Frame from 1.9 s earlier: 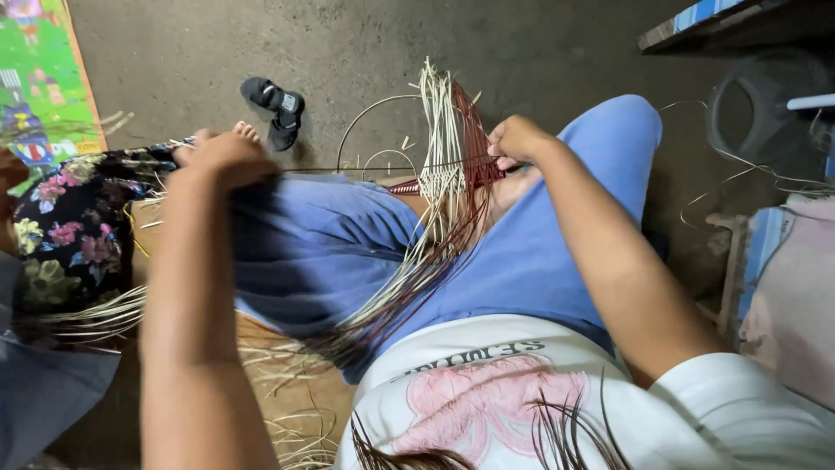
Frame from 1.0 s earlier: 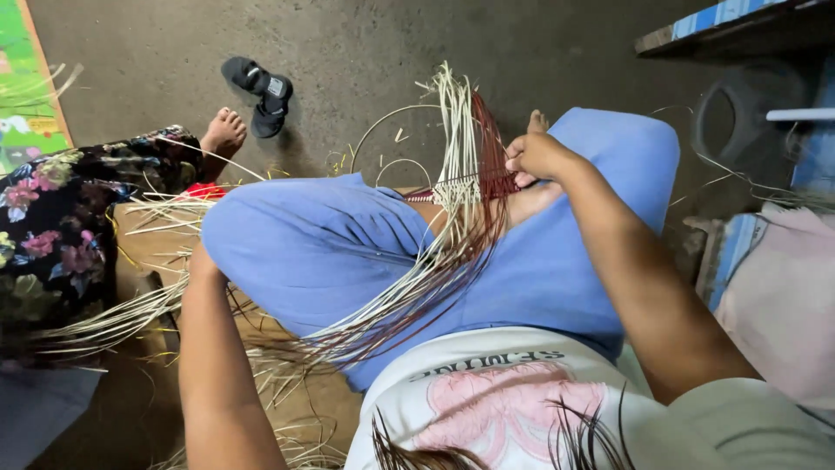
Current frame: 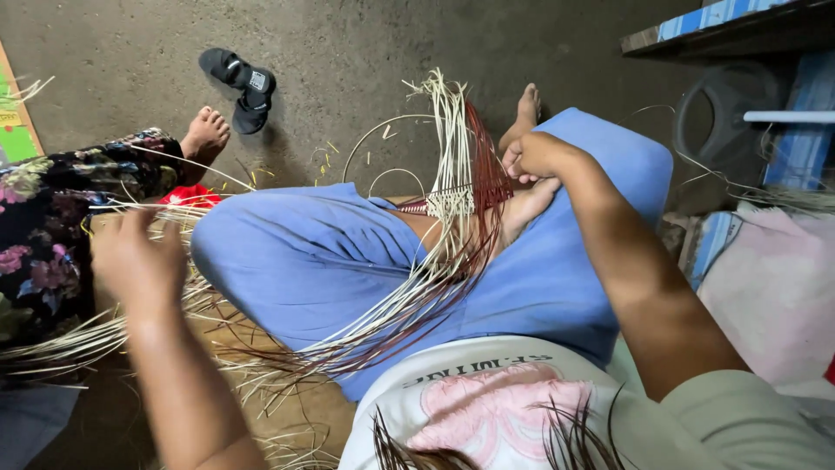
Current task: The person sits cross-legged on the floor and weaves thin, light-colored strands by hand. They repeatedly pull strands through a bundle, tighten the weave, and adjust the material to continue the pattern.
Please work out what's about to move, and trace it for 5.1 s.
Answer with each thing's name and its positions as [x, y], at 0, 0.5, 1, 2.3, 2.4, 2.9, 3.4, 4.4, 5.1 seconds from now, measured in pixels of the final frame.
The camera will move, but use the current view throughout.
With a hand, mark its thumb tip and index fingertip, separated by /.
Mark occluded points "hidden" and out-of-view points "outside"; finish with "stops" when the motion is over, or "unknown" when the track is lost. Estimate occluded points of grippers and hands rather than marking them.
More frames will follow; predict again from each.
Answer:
left hand: [172, 221]/[154, 212] [418, 197]/[418, 194] [422, 199]/[422, 196] [417, 188]/[415, 192] [417, 188]/[417, 191] [415, 186]/[415, 190] [414, 187]/[414, 192] [414, 187]/[416, 191] [416, 194]/[421, 190]
right hand: [511, 168]/[506, 175] [441, 178]/[436, 172] [428, 201]/[433, 198] [435, 182]/[442, 179] [437, 177]/[441, 172] [425, 176]/[431, 170] [427, 182]/[432, 174] [416, 181]/[426, 177] [433, 191]/[433, 177]

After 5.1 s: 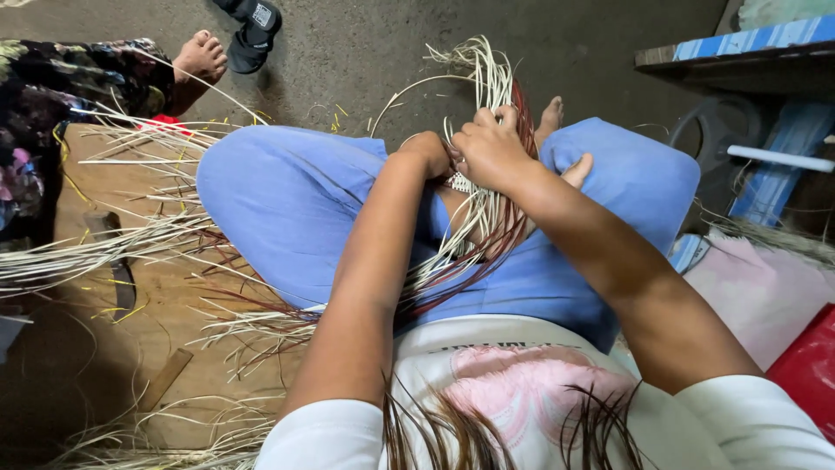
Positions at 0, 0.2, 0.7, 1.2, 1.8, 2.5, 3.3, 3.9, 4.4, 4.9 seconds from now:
left hand: [444, 166]/[448, 162] [446, 169]/[450, 162] [448, 170]/[449, 163] [443, 154]/[439, 142] [452, 160]/[456, 157] [452, 161]/[458, 160] [458, 171]/[458, 168] [454, 164]/[453, 161] [455, 166]/[453, 165] [458, 154]/[454, 160]
right hand: [460, 166]/[465, 151] [457, 161]/[465, 154] [458, 148]/[460, 144] [465, 191]/[467, 193] [486, 119]/[483, 97] [491, 140]/[478, 138] [466, 106]/[456, 110] [457, 147]/[460, 145] [469, 151]/[466, 150] [460, 185]/[473, 175]

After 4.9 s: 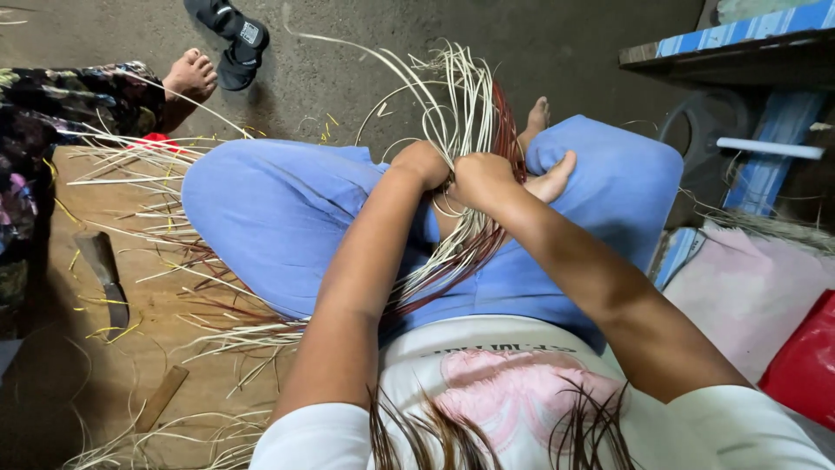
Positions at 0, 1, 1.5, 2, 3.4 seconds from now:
right hand: [450, 187]/[463, 177] [457, 187]/[464, 191] [454, 102]/[453, 115] [446, 152]/[453, 148] [467, 90]/[471, 83]

